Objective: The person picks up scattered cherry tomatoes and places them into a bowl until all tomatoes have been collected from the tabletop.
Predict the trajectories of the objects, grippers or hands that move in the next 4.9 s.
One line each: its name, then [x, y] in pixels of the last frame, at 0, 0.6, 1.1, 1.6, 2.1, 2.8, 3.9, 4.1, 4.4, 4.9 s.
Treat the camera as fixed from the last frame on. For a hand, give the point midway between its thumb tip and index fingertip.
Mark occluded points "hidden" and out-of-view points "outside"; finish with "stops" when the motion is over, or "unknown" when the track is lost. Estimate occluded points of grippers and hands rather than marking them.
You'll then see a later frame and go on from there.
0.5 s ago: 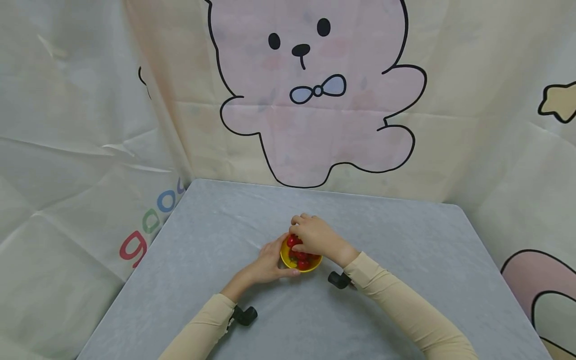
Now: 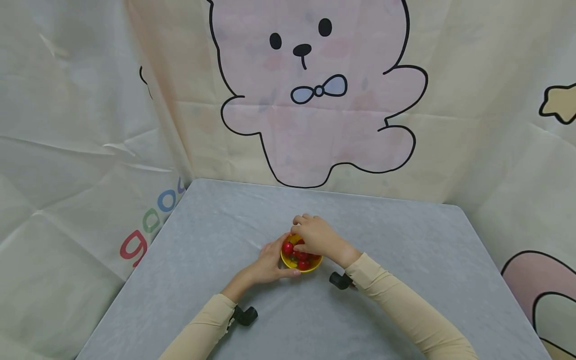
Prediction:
right hand: [296, 244] [314, 239] [338, 244] [351, 252] [358, 261] [358, 273] [360, 286] [360, 286] [360, 286] [360, 275]

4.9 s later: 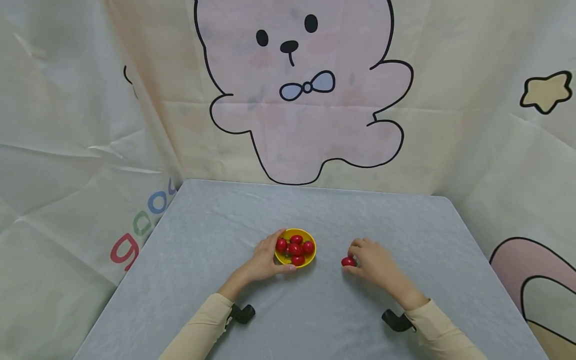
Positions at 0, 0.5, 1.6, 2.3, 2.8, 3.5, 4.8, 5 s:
red cherry tomato: [348, 263] [341, 256] [307, 247] [296, 248] [292, 247] [289, 249] [287, 257] [287, 257]
right hand: [353, 269] [345, 261] [310, 252] [299, 251] [291, 250] [287, 251] [318, 241] [323, 241]

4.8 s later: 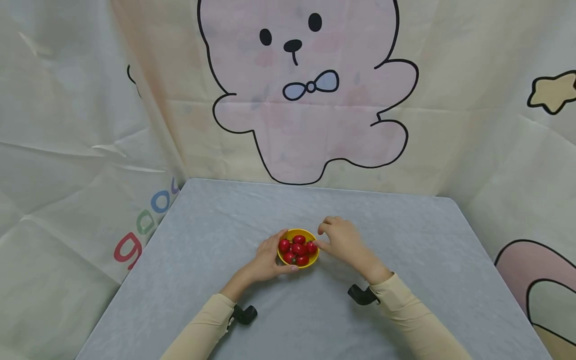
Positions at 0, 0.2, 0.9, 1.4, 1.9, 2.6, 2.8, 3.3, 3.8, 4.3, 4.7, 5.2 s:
red cherry tomato with green stem: [370, 270] [370, 270] [370, 270] [370, 270] [370, 270] [374, 271] [376, 273] [376, 272] [375, 271] [373, 266] [365, 258] [352, 249]
right hand: [321, 242] [326, 241] [352, 244] [365, 255] [372, 267] [374, 277] [375, 278] [377, 278] [377, 276] [376, 272] [368, 263] [355, 256]

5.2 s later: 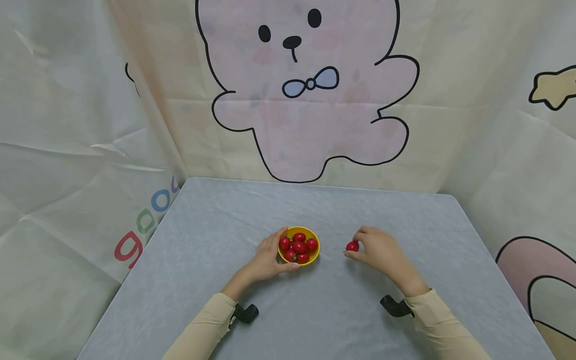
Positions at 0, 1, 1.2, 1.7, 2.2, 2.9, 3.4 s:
red cherry tomato with green stem: [353, 247] [341, 242] [340, 242] [331, 239] [322, 241] [313, 245] [310, 247]
right hand: [355, 254] [344, 249] [342, 248] [333, 245] [324, 247] [315, 252] [311, 254]

